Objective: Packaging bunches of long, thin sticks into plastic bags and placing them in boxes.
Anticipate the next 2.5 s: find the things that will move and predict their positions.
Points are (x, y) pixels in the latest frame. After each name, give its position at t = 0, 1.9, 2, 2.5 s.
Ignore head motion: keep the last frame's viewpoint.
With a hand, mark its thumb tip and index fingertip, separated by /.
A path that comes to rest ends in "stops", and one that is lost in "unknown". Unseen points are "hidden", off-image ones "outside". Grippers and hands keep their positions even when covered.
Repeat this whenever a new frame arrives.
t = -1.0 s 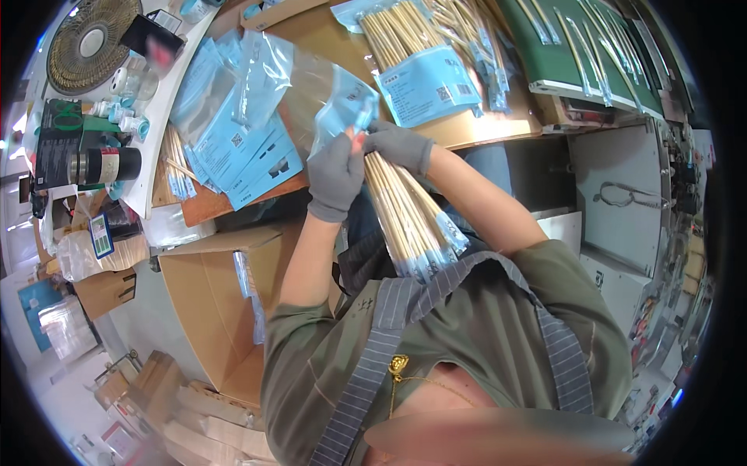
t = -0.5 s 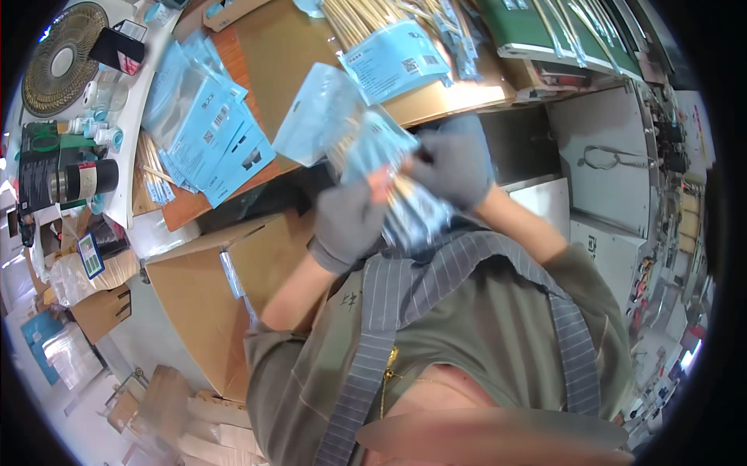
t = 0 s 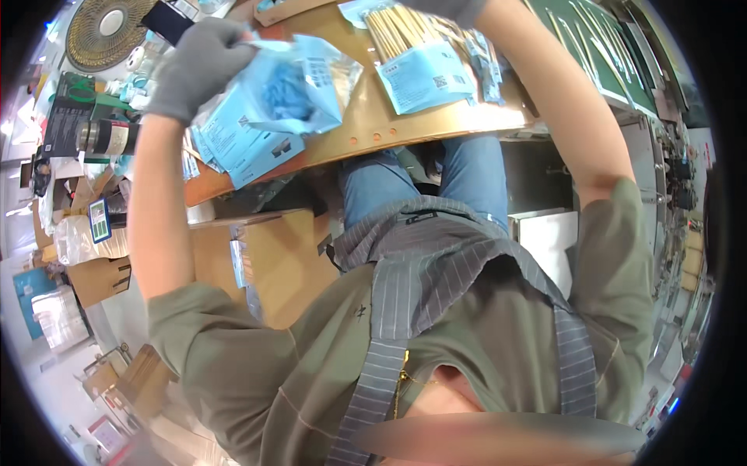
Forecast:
bunch of wrapped wooden sticks: (306, 86) (371, 118) (317, 156) (225, 333)
blue and clear plastic bag: (298, 85) (380, 132) (333, 170) (233, 332)
filled blue bag of sticks: (413, 58) (396, 81) (340, 85) (263, 321)
left hand: (251, 46)/(240, 52) (332, 119)/(368, 116) (297, 173)/(334, 154) (226, 350)/(232, 335)
right hand: outside (387, 113)/(371, 117) (338, 165)/(324, 162) (225, 251)/(223, 233)

